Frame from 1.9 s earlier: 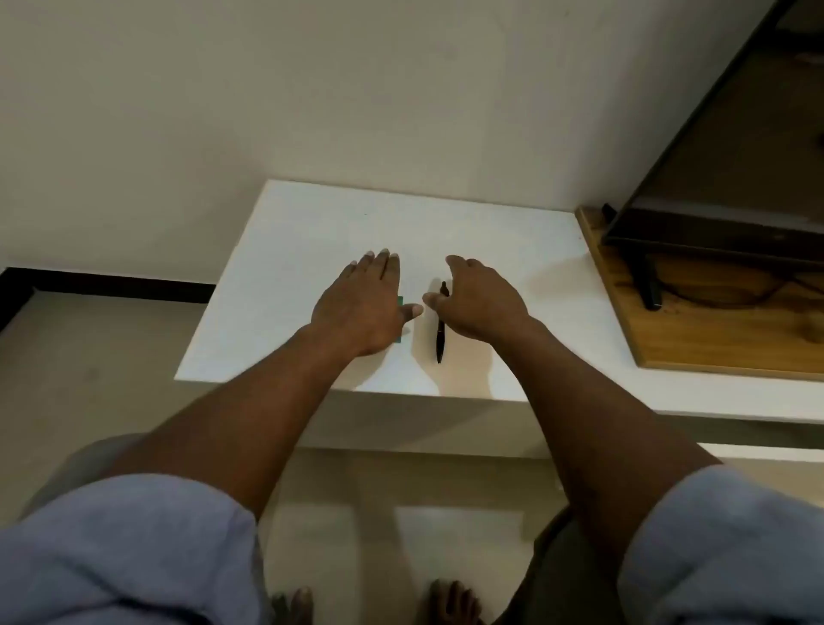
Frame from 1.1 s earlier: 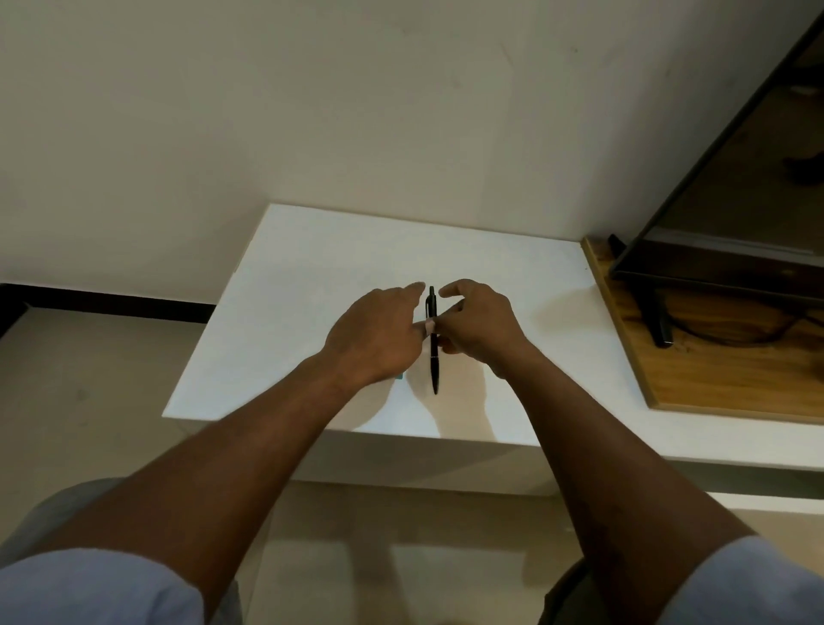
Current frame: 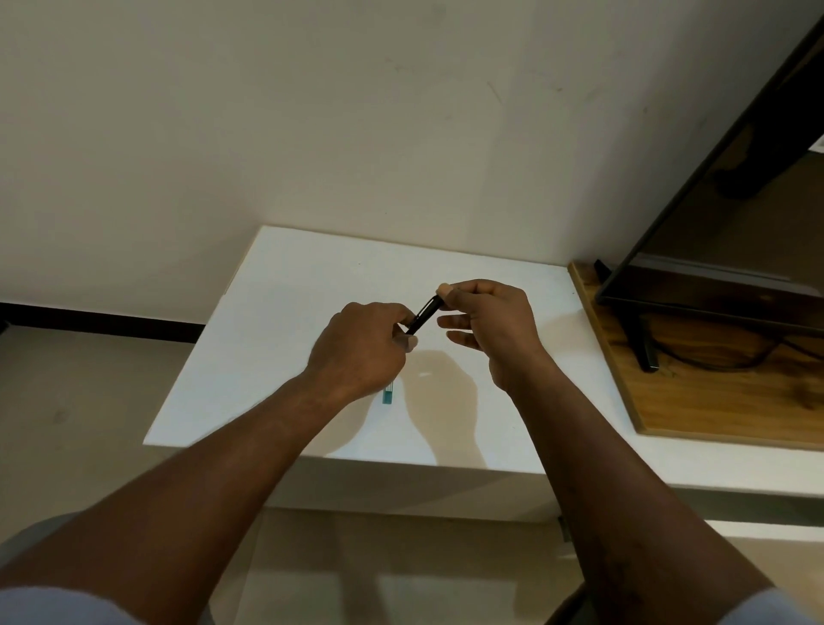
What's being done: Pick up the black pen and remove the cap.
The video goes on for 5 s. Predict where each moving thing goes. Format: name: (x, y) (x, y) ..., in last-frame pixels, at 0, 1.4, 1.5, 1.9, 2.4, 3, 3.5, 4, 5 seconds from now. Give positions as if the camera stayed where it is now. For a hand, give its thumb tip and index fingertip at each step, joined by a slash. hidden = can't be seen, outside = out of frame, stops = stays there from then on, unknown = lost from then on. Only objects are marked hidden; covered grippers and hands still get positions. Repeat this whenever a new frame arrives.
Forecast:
left hand: (409, 331)/(414, 320) (397, 333)/(403, 337) (400, 332)/(406, 337) (397, 333)/(402, 336) (400, 331)/(404, 331) (406, 335)/(410, 333) (399, 342)/(401, 344) (396, 339)/(392, 343) (422, 335)/(408, 343)
right hand: (444, 289)/(444, 298) (504, 305)/(511, 321) (495, 326)/(500, 334) (481, 338)/(491, 340) (497, 286)/(505, 301) (456, 304)/(457, 313) (505, 291)/(493, 291) (475, 337)/(471, 338) (429, 313)/(433, 329)

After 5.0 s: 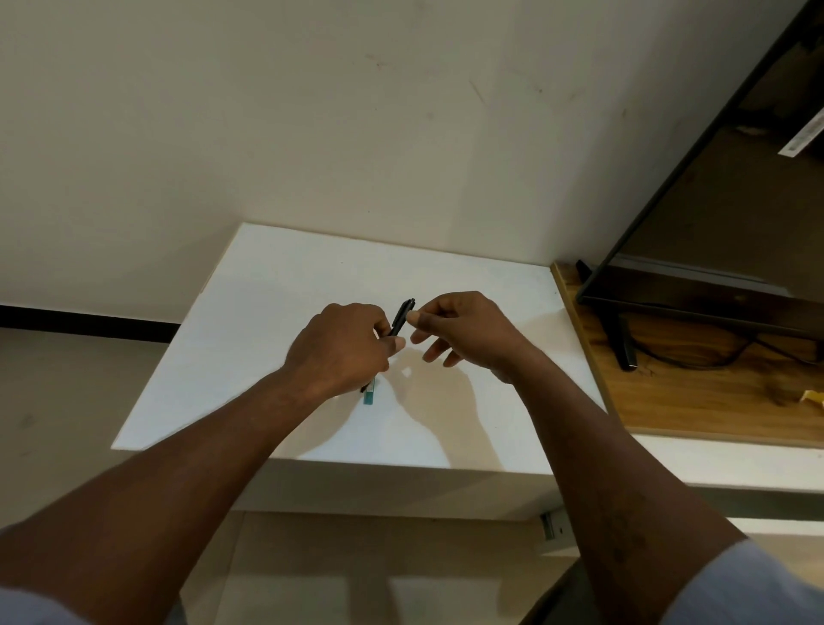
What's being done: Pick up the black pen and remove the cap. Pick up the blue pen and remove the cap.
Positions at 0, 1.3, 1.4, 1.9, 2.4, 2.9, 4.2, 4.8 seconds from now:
black mechanical pencil (pen): (389, 341) (409, 384) (398, 383) stops
translucent blue lead case (blue pen): (369, 389) (372, 372) (370, 371) (375, 355) (394, 346) (385, 333) (356, 329) (366, 321)
small teal case cap: hidden (376, 362) (374, 362) (382, 344) hidden hidden (354, 350) (354, 350)
left hand: (403, 335)/(389, 343) (370, 370)/(349, 372) (372, 372)/(347, 373) (377, 356)/(349, 365) (404, 342)/(378, 348) (389, 331)/(371, 341) (358, 330)/(347, 330) (366, 320)/(363, 311)
right hand: (410, 312)/(415, 329) (412, 346)/(436, 363) (422, 345)/(441, 363) (420, 338)/(436, 356) (404, 324)/(407, 335) (443, 289)/(436, 292) (393, 327)/(395, 328) (394, 317)/(393, 315)

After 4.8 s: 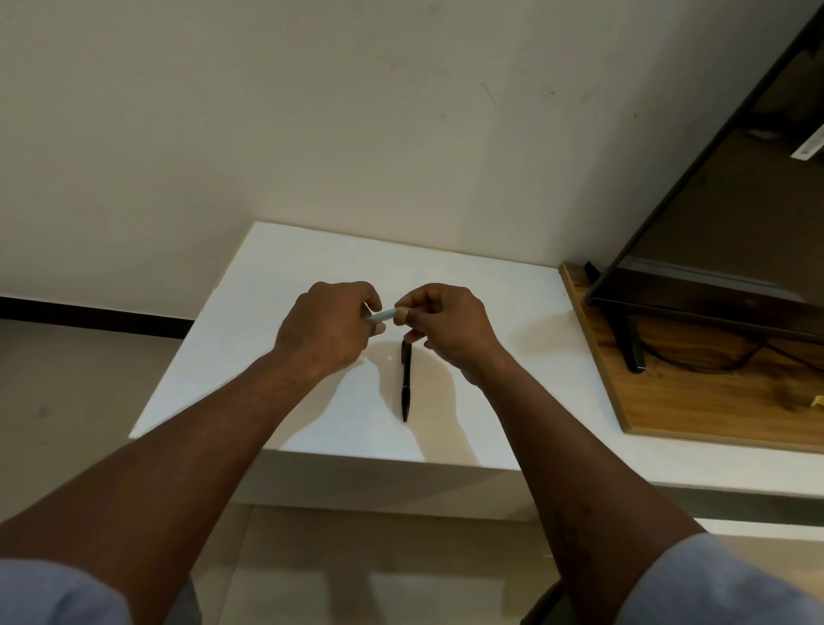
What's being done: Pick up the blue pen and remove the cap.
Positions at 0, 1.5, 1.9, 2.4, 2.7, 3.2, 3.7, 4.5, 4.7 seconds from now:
translucent blue lead case (blue pen): (377, 317) (394, 311) (393, 312) (392, 312) (392, 312) (388, 309) (387, 310) (382, 323) (376, 329)
left hand: (377, 317)/(374, 308) (371, 301)/(386, 288) (371, 301)/(385, 279) (369, 299)/(386, 283) (370, 298)/(386, 278) (362, 306)/(377, 295) (363, 312)/(372, 307) (363, 332)/(367, 330) (356, 344)/(362, 345)
right hand: (404, 314)/(403, 312) (431, 318)/(410, 318) (431, 320)/(410, 319) (432, 321)/(409, 320) (432, 320)/(410, 320) (419, 315)/(409, 312) (420, 304)/(413, 303) (443, 283)/(441, 284) (437, 291)/(431, 288)

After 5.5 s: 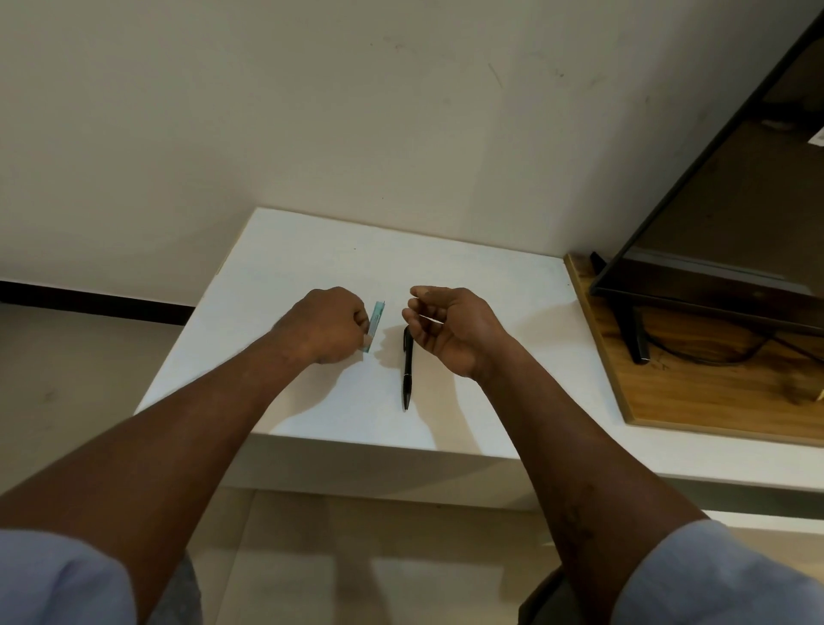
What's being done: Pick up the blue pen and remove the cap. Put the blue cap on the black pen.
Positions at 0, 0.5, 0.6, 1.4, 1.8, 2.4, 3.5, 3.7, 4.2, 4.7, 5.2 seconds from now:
translucent blue lead case (blue pen): (373, 326) (360, 322) (355, 321) (341, 319) (367, 315) (375, 303) (373, 313) (374, 312) (360, 349) (357, 362) (357, 362)
small teal case cap: (366, 333) (366, 333) (366, 333) (364, 334) (371, 313) (384, 276) (384, 286) (384, 287) (369, 331) hidden hidden
left hand: (362, 341)/(361, 340) (345, 335)/(345, 333) (341, 333)/(339, 330) (328, 334)/(327, 326) (360, 332)/(359, 329) (368, 316)/(371, 315) (359, 321)/(368, 323) (362, 329)/(365, 328) (351, 355)/(350, 347) (379, 327)/(365, 325) (419, 320)/(417, 338)
right hand: (421, 299)/(411, 295) (409, 300)/(396, 308) (391, 302)/(391, 319) (364, 330)/(373, 330) (392, 291)/(396, 291) (391, 275)/(391, 270) (390, 290)/(389, 288) (394, 291)/(393, 291) (436, 313)/(423, 286) (431, 318)/(421, 285) (428, 316)/(418, 282)

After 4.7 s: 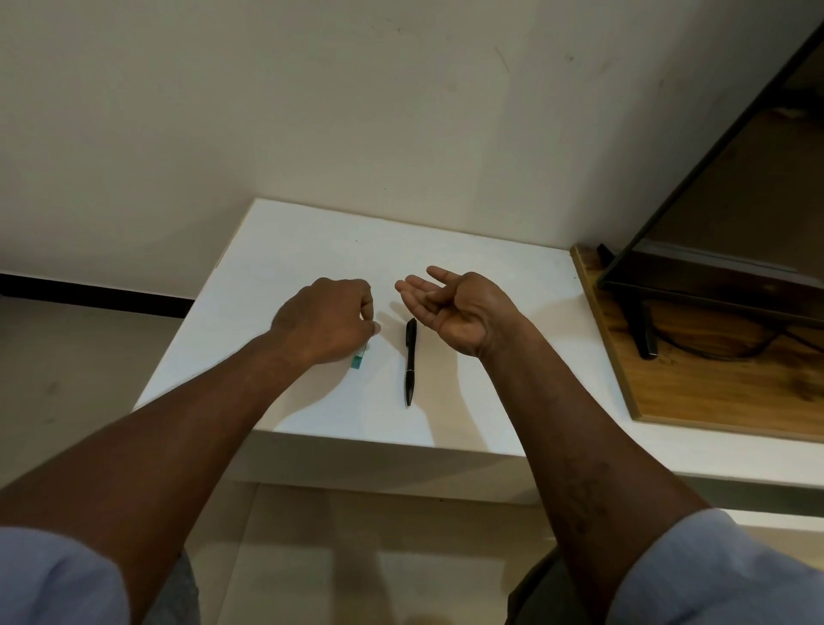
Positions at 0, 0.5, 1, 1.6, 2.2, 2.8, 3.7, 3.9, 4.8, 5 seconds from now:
black mechanical pencil (pen): (409, 363) (409, 363) (409, 363) (412, 360) (414, 351) (405, 344) (405, 343) (405, 339) (400, 301) (401, 295)
left hand: (381, 322)/(367, 320) (422, 315)/(419, 333) (404, 301)/(402, 318) (430, 343)/(392, 348) (418, 341)/(403, 351) (413, 331)/(402, 340) (413, 330)/(400, 339) (413, 323)/(400, 333) (406, 288)/(395, 292) (406, 281)/(396, 282)
right hand: (434, 313)/(424, 278) (431, 311)/(421, 275) (415, 278)/(410, 290) (426, 272)/(425, 283) (436, 259)/(432, 276) (443, 253)/(446, 273) (438, 254)/(440, 272) (429, 255)/(432, 273) (408, 264)/(411, 241) (409, 265)/(415, 223)

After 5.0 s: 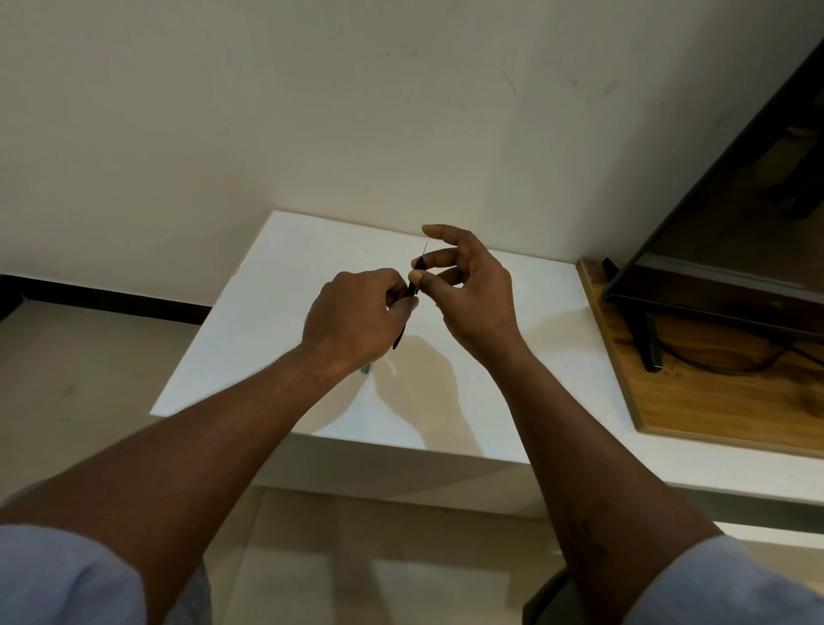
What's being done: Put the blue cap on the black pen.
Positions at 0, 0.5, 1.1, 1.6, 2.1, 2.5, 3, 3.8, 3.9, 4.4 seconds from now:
black mechanical pencil (pen): (409, 302) (408, 298) (411, 293) (408, 296) (409, 303) (409, 304) (406, 301) (429, 313) (434, 310) (433, 305)
left hand: (415, 290)/(405, 290) (412, 286)/(406, 286) (414, 289)/(407, 287) (411, 288)/(406, 286) (416, 295)/(406, 296) (418, 292)/(409, 291) (411, 287)/(407, 287) (429, 303)/(430, 290) stops
right hand: (418, 274)/(424, 235) (422, 261)/(419, 238) (434, 258)/(427, 257) (418, 270)/(417, 259) (417, 271)/(418, 253) (417, 271)/(417, 254) (413, 279)/(417, 257) (459, 280)/(454, 286) (463, 288)/(460, 294) (479, 337)/(467, 333)

